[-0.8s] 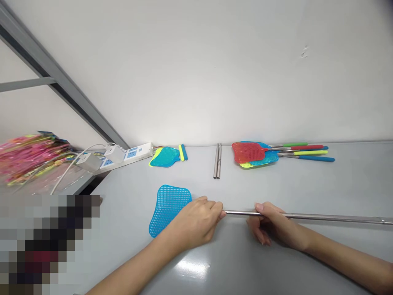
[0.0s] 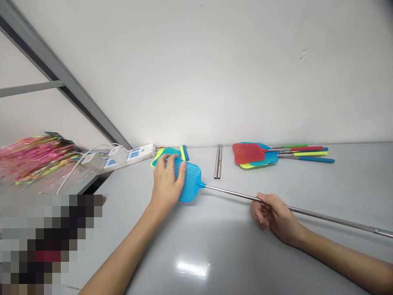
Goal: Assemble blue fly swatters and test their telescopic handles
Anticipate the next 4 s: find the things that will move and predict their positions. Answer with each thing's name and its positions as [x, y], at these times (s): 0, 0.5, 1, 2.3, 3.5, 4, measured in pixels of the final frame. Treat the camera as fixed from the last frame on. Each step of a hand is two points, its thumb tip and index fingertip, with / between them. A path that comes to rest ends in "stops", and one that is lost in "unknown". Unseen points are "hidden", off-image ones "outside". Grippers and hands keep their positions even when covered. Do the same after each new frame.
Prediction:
blue telescopic fly swatter: [188, 181] [191, 187] [202, 194] [183, 188] [225, 212] [225, 211]
left hand: [186, 164]/[181, 155] [187, 170]/[182, 163] [198, 177]/[194, 169] [189, 172]/[191, 174] [223, 190]/[226, 196] [224, 189]/[226, 194]
right hand: [257, 194]/[262, 223] [253, 198]/[260, 234] [250, 203]/[256, 238] [282, 187]/[291, 206] [273, 188]/[283, 209] [260, 188]/[269, 210]

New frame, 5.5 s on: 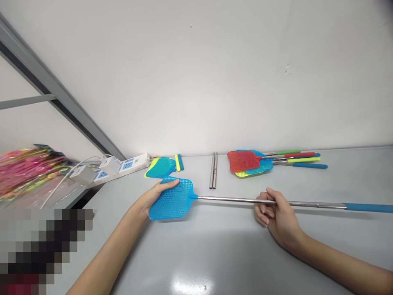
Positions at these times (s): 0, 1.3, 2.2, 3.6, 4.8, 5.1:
blue telescopic fly swatter: [173, 199] [189, 211] [194, 215] [192, 208] [214, 225] [221, 230]
left hand: [181, 181]/[184, 186] [195, 189]/[196, 195] [198, 193]/[199, 201] [193, 186]/[195, 190] [212, 198]/[213, 207] [217, 201]/[217, 212]
right hand: [267, 189]/[268, 211] [282, 194]/[288, 214] [280, 195]/[287, 214] [295, 167]/[308, 176] [292, 190]/[301, 206] [282, 193]/[290, 208]

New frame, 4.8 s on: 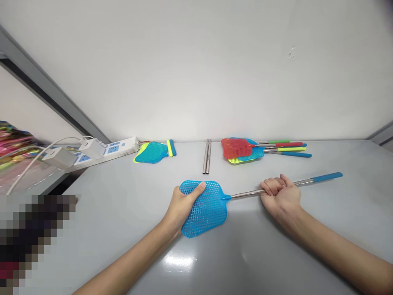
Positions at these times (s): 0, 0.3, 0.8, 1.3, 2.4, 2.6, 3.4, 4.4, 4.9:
blue telescopic fly swatter: [206, 207] [213, 212] [206, 203] [197, 202] [213, 216] [210, 211] [196, 201] [198, 202] [188, 191]
left hand: [205, 183]/[205, 192] [210, 185]/[209, 196] [204, 181]/[206, 186] [197, 180]/[197, 187] [210, 190]/[212, 199] [208, 186]/[209, 193] [197, 179]/[205, 185] [196, 180]/[198, 189] [181, 168]/[191, 174]
right hand: [279, 176]/[286, 189] [270, 178]/[276, 192] [264, 171]/[272, 180] [298, 164]/[307, 175] [271, 181]/[281, 197] [272, 177]/[280, 191] [278, 173]/[288, 186] [273, 174]/[286, 183] [257, 172]/[254, 170]

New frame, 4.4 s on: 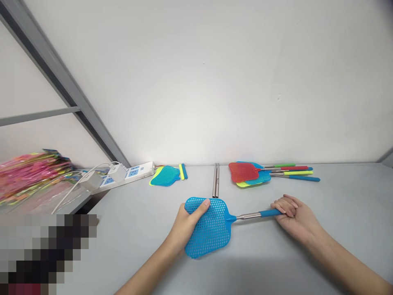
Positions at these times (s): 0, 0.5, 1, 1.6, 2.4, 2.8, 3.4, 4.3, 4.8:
blue telescopic fly swatter: [210, 226] [200, 214] [248, 169] [246, 172] [242, 169] stops
blue mesh swatter head: [166, 175] [166, 175] [166, 175] [169, 187] [187, 205] [189, 207] [191, 212] [196, 213] [199, 215]
telescopic metal rod: [217, 180] [217, 180] [217, 180] [217, 180] [217, 180] [217, 181] [243, 211] [241, 205] [243, 207]
left hand: [209, 202]/[211, 212] [195, 190]/[203, 196] [176, 185]/[171, 176] [180, 192]/[177, 192] [204, 212]/[201, 198] [208, 213]/[203, 202] [211, 223]/[203, 199] [213, 225]/[207, 197] [216, 227]/[211, 198]
right hand: [283, 198]/[297, 209] [266, 196]/[262, 194] [312, 174]/[312, 172] [302, 167]/[308, 167] [285, 173]/[281, 168] [220, 186]/[216, 190] [257, 228]/[269, 248] [262, 201]/[263, 203] [263, 202]/[264, 205]

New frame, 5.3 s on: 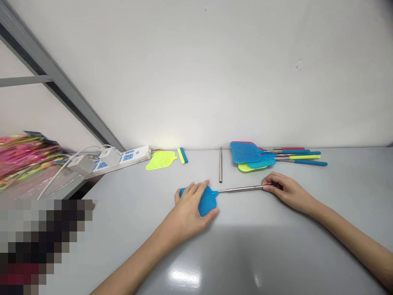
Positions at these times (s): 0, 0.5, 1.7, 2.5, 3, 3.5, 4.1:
blue mesh swatter head: [200, 200] [200, 201] [212, 204] [208, 206] [204, 205] [206, 183] [205, 210]
telescopic metal rod: [243, 189] [243, 191] [253, 186] [252, 194] [251, 197] [253, 184] [253, 202]
left hand: [216, 210]/[210, 182] [216, 215]/[210, 181] [228, 222]/[216, 182] [221, 220]/[218, 189] [212, 219]/[217, 187] [203, 182]/[187, 162] [211, 196]/[212, 196]
right hand: [265, 186]/[266, 190] [267, 189]/[267, 192] [277, 180]/[274, 185] [277, 185]/[277, 193] [271, 191]/[275, 206] [276, 185]/[271, 187] [270, 198]/[277, 211]

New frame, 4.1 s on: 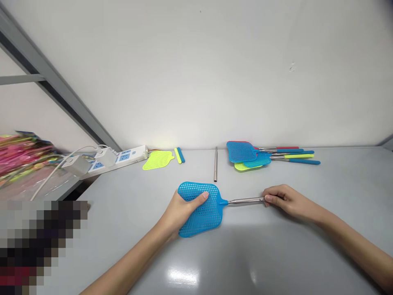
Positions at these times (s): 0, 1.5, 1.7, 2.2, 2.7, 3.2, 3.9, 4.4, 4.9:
blue mesh swatter head: [201, 208] [226, 141] [273, 104] outside outside [380, 186] [338, 159] [261, 132] [261, 145]
telescopic metal rod: [248, 200] [264, 173] [286, 173] [281, 175] [278, 187] [268, 196] [278, 205] [245, 201] [245, 207]
blue handle grip: [181, 155] [181, 155] [181, 153] [188, 163] [220, 192] [224, 201] [253, 225] [237, 227] [239, 228]
left hand: [207, 194]/[208, 194] [191, 159]/[186, 155] [191, 162]/[188, 163] [184, 169]/[189, 160] [217, 201]/[225, 191] [218, 208]/[226, 200] [251, 228]/[253, 243] [232, 219]/[237, 245] [235, 220]/[239, 247]
right hand: [264, 196]/[271, 208] [273, 180]/[267, 188] [288, 172]/[277, 173] [286, 172]/[277, 176] [290, 171]/[275, 185] [284, 176]/[275, 196] [282, 176]/[272, 178] [238, 158]/[258, 177] [238, 167]/[254, 188]

